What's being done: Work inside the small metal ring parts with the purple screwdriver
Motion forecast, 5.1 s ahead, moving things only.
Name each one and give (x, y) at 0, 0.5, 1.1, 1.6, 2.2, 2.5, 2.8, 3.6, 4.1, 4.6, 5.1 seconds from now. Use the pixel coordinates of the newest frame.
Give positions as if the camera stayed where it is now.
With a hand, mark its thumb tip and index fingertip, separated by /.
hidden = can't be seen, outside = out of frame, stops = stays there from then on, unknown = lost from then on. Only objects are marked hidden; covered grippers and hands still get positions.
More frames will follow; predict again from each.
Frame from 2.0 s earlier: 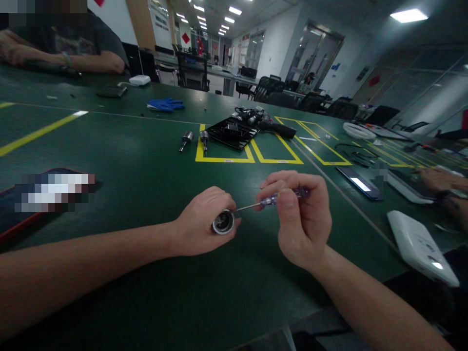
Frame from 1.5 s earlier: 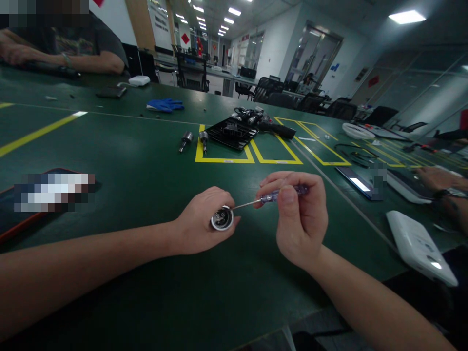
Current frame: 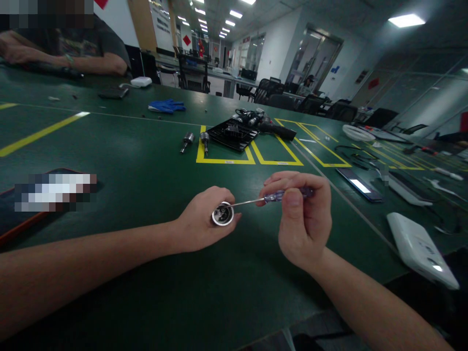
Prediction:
purple screwdriver: (272, 198) (272, 199) (270, 195) (267, 191) (276, 218) (268, 217) (269, 206) (269, 197) (260, 209) (229, 194) (239, 203)
cylindrical metal ring part: (222, 214) (223, 214) (223, 214) (223, 215) (223, 217) (223, 221) (223, 220) (222, 220) (221, 218) (220, 228) (223, 233)
left hand: (236, 215)/(229, 213) (237, 215)/(230, 212) (237, 216)/(230, 213) (238, 216)/(230, 215) (235, 216)/(229, 214) (236, 221)/(230, 218) (236, 219)/(231, 218) (237, 218)/(230, 216) (236, 220)/(232, 213) (241, 236)/(236, 230) (243, 243)/(237, 233)
right hand: (290, 195)/(286, 193) (285, 199)/(282, 196) (285, 191)/(280, 188) (284, 182)/(278, 181) (282, 225)/(286, 223) (272, 222)/(274, 217) (283, 204)/(280, 199) (282, 190)/(278, 186) (264, 210)/(268, 203) unknown

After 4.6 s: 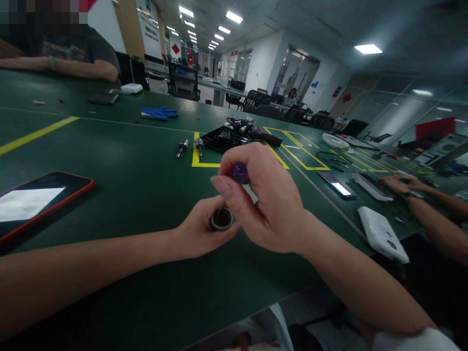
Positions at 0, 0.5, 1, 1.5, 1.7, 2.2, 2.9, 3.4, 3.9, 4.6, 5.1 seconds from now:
purple screwdriver: (238, 177) (243, 184) (260, 229) (280, 260) (281, 247) (280, 255) (269, 253) (278, 251) (274, 244) (276, 248) (276, 251)
cylindrical metal ring part: (222, 218) (223, 223) (226, 230) (230, 237) (229, 236) (229, 237) (230, 237) (229, 238) (230, 241) stops
left hand: (240, 223)/(235, 220) (241, 230)/(235, 223) (238, 231)/(235, 227) (241, 234)/(234, 235) (240, 235)/(235, 234) (241, 236)/(235, 235) (240, 239)/(235, 235) (241, 238)/(236, 236) (241, 240)/(237, 238) stops
right hand: (224, 179)/(220, 183) (232, 183)/(226, 184) (259, 234)/(258, 238) (285, 263)/(283, 277) (294, 251)/(288, 258) (284, 254)/(281, 269) (274, 266)/(276, 279) (281, 256)/(281, 269) (275, 247)/(276, 255) (279, 250)/(280, 265) (276, 256)/(279, 269)

